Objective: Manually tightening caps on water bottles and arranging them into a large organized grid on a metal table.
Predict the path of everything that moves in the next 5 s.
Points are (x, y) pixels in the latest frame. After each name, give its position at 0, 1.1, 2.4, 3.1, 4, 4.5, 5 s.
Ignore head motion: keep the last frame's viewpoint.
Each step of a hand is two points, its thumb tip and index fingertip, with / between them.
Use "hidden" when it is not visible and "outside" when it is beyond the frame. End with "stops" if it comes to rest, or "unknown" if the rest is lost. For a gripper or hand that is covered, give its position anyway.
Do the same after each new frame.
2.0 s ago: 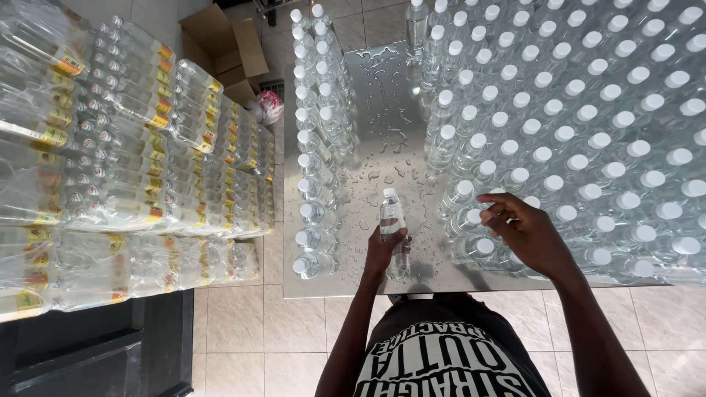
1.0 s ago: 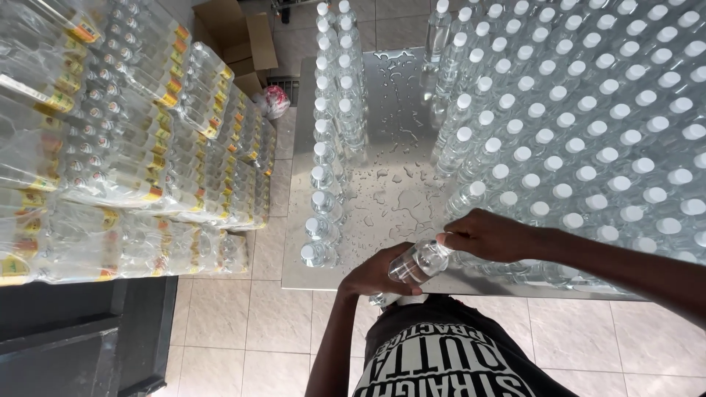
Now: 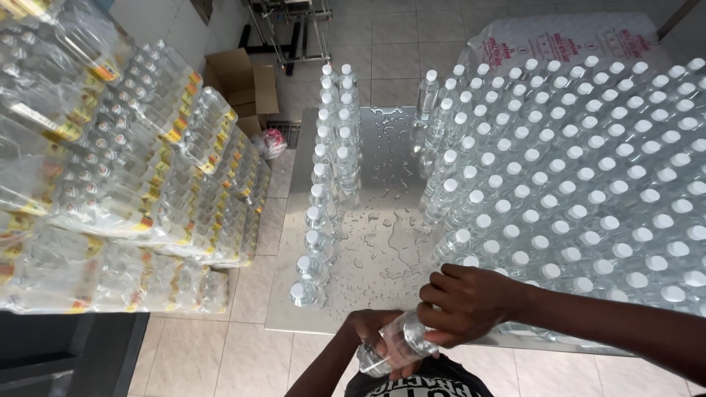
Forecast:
clear water bottle with white cap: (399, 342) (386, 323) (353, 218) (346, 190) stops
clear water bottle with white cap: hidden hidden hidden (439, 200) (416, 273) (396, 276) (411, 306)
left hand: (383, 353)/(423, 359) (387, 321)/(408, 319) (384, 281)/(356, 248) (383, 313)/(373, 284) (429, 305)/(417, 265) (411, 282)/(404, 277) (425, 334)/(422, 299)
right hand: (424, 338)/(429, 311) (403, 254)/(432, 276) (346, 202)/(351, 195) (436, 190)/(443, 185) (436, 253)/(436, 233) (500, 270)/(495, 259) (448, 281)/(429, 262)

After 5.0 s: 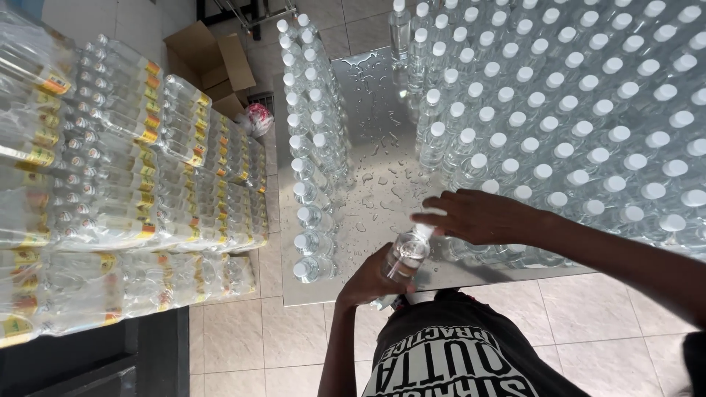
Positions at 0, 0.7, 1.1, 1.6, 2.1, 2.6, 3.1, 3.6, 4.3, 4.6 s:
clear water bottle with white cap: (404, 262) (414, 291) (411, 301) (402, 337) (400, 270) (389, 243) (350, 197) (327, 178) stops
clear water bottle with white cap: (455, 219) (455, 219) (455, 219) (455, 219) hidden hidden hidden hidden (447, 219) (409, 238)
left hand: (421, 287)/(415, 252) (412, 321)/(426, 276) (398, 334)/(433, 291) (391, 355)/(423, 352) (406, 286)/(406, 264) (387, 262)/(371, 224) (380, 260)/(349, 229) (388, 287)/(372, 255) (420, 261)/(411, 227) (428, 266)/(397, 204)
right hand: (436, 231)/(415, 214) (458, 281)/(460, 264) (454, 319)/(441, 277) (405, 333)/(436, 308) (415, 210)/(441, 220) (424, 206)/(426, 206) (343, 182)/(344, 171) (330, 166)/(327, 148) (447, 214)/(449, 200) (424, 235)/(414, 220)

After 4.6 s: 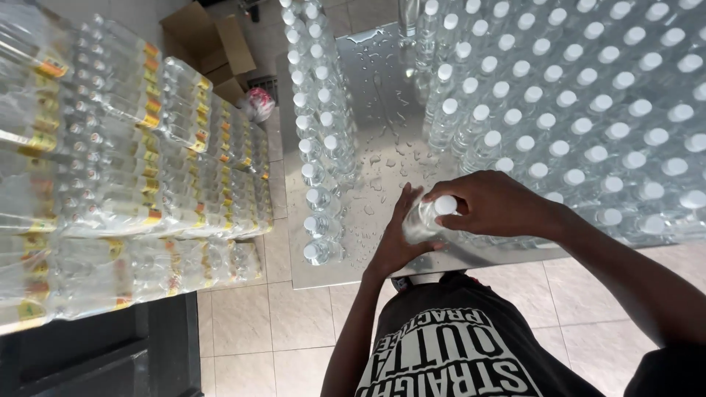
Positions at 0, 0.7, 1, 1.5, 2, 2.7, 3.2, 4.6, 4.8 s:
clear water bottle with white cap: (424, 221) (412, 215) (413, 213) (421, 254) (415, 257) (428, 261) (439, 280) (400, 230) (398, 221)
left hand: (444, 248)/(410, 186) (418, 218)/(421, 217) (422, 222)/(422, 216) (428, 281)/(434, 252) (421, 286)/(424, 256) (431, 293)/(427, 249) (429, 316)/(441, 267) (402, 248)/(385, 222) (400, 242)/(381, 213)
right hand: (442, 216)/(431, 201) (523, 187)/(525, 146) (493, 203)/(485, 169) (456, 229)/(446, 210) (454, 231)/(448, 214) (471, 237)/(492, 248) (482, 291)/(498, 258) (417, 190)/(444, 204) (411, 182)/(438, 200)

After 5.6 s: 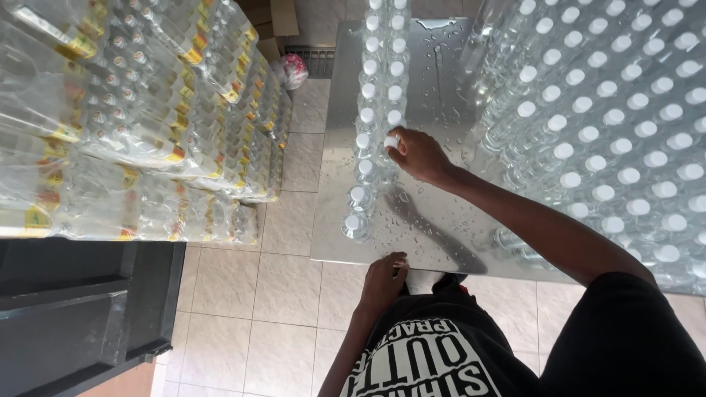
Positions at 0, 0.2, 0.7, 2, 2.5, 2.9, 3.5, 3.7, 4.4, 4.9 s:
clear water bottle with white cap: hidden hidden (511, 234) (459, 209) (480, 246) (477, 238) (478, 252) (472, 266) (453, 256) (431, 240)
left hand: (406, 265)/(405, 255) (410, 274)/(413, 260) (482, 260)/(479, 223) (475, 231)/(465, 218) (490, 279)/(480, 244) (482, 266)/(465, 227) (474, 282)/(470, 243) (458, 295)/(478, 272) (459, 274)/(469, 264) (426, 253)/(426, 223)
right hand: (389, 150)/(391, 138) (451, 163)/(452, 151) (517, 228)/(533, 229) (555, 211)/(546, 188) (523, 234)/(518, 213) (516, 227)/(528, 227) (512, 244)/(524, 247) (512, 283)/(518, 239) (482, 202)/(506, 216) (459, 213)/(483, 228)

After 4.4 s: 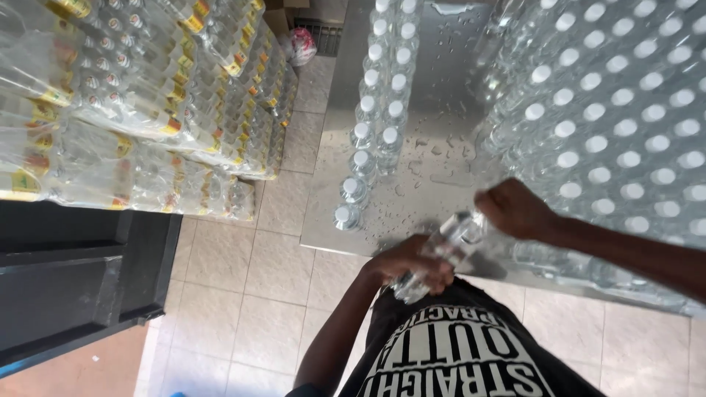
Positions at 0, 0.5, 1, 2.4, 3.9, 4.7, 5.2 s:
clear water bottle with white cap: (440, 256) (422, 236) (410, 211) (385, 179) stops
clear water bottle with white cap: hidden hidden hidden hidden (549, 227) (522, 244) (478, 236)
left hand: (444, 276)/(455, 266) (416, 248)/(419, 218) (418, 251)/(398, 220) (335, 182)/(341, 172) (289, 249)/(294, 254) (530, 282)/(532, 215) (494, 230)/(480, 220)
right hand: (476, 204)/(500, 219) (454, 211)/(476, 229) (411, 200)/(414, 192) (380, 217)/(395, 185) (572, 234)/(578, 230) (551, 239)/(555, 209) (609, 251)/(598, 227)

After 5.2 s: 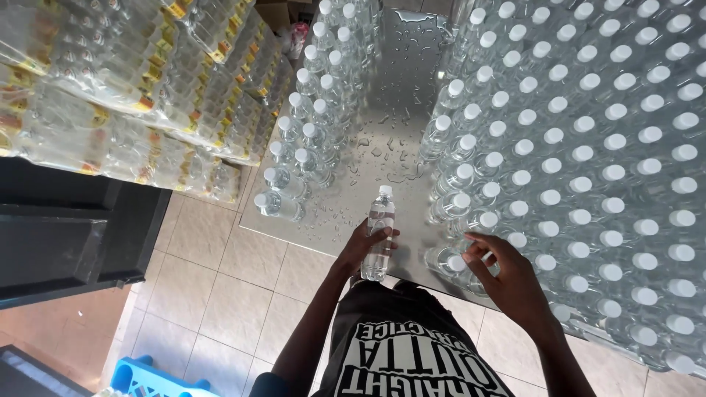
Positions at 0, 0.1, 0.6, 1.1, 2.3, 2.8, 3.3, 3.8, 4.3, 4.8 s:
clear water bottle with white cap: (379, 233) (379, 233) (366, 238) (358, 249) (307, 301) (349, 255) (360, 241) (353, 208) (352, 148) (346, 132)
left hand: (391, 228)/(390, 219) (389, 229)/(390, 218) (377, 256)/(384, 216) (344, 270)/(374, 232) (297, 306)/(328, 321) (342, 273)/(363, 247) (358, 255)/(363, 217) (364, 220)/(348, 187) (327, 246)/(320, 222) (338, 247)/(336, 224)
right hand: (466, 256)/(466, 234) (467, 258)/(463, 240) (403, 223)/(398, 199) (390, 233)/(406, 253) (327, 347)/(339, 302) (392, 213)/(411, 239) (400, 214)/(415, 236) (354, 196)/(361, 190) (348, 133)/(356, 128) (346, 118)/(348, 108)

